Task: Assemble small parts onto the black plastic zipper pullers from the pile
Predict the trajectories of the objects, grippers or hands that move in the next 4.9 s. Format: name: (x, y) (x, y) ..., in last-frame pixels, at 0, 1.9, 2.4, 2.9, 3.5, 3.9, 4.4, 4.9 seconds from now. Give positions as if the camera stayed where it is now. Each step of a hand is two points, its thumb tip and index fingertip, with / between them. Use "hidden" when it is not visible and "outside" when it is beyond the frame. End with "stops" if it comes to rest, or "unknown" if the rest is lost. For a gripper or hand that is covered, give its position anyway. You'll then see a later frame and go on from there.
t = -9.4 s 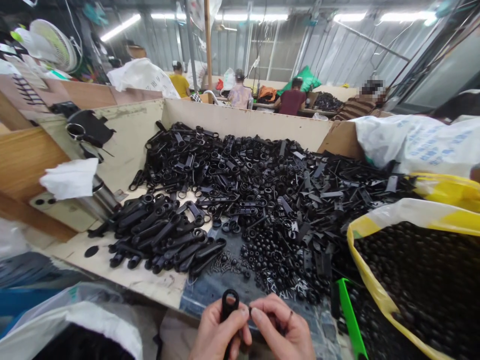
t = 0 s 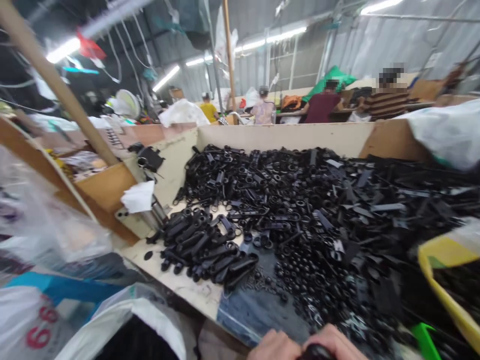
black plastic puller with ring end: hidden hidden hidden (302, 340) (287, 346) (285, 353) outside (273, 359)
small black plastic ring: hidden hidden hidden (361, 332) (295, 340) hidden hidden hidden

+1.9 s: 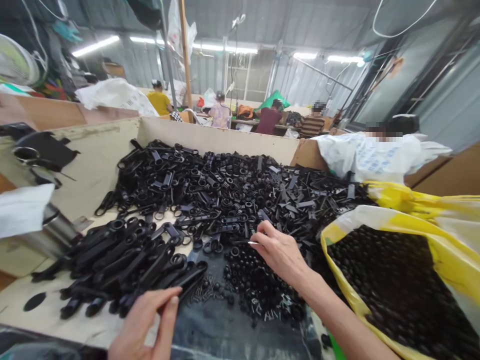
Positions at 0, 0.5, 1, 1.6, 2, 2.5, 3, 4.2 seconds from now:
black plastic puller with ring end: hidden hidden (245, 345) (232, 358) outside outside outside (197, 347)
small black plastic ring: hidden hidden (290, 316) (239, 348) hidden hidden hidden hidden
right hand: (254, 243)/(251, 246) (292, 330)/(285, 328) (291, 319)/(279, 294) (247, 347)/(237, 341) (249, 356)/(236, 355) outside/(244, 328) (223, 345)/(212, 345) (249, 309)/(242, 309)

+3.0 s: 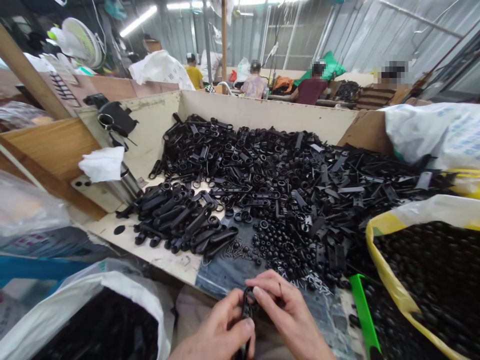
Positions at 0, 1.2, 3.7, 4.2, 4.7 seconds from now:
black plastic puller with ring end: (247, 312) (229, 286) hidden hidden outside
left hand: (257, 322)/(260, 304) (244, 290)/(237, 283) unknown
right hand: (254, 288)/(244, 287) (277, 271)/(269, 269) unknown

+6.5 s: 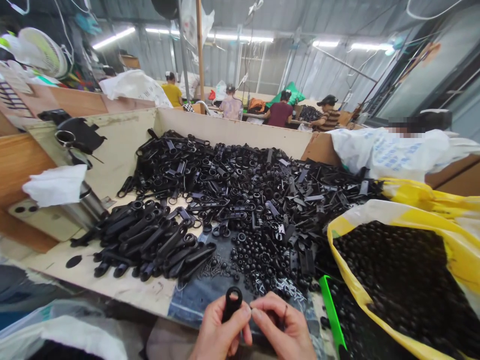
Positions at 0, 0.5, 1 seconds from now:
left hand: (251, 303)/(248, 316) (255, 302)/(247, 329) (253, 307)/(251, 314)

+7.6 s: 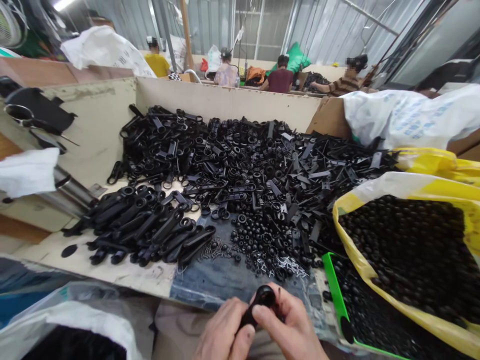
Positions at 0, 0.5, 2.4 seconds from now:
black plastic puller with ring end: (257, 305) (218, 271) hidden
left hand: (251, 319)/(256, 310) (210, 277)/(215, 267) (243, 258)/(242, 251)
right hand: (256, 302)/(258, 312) (221, 281)/(223, 276) (256, 263)/(246, 252)

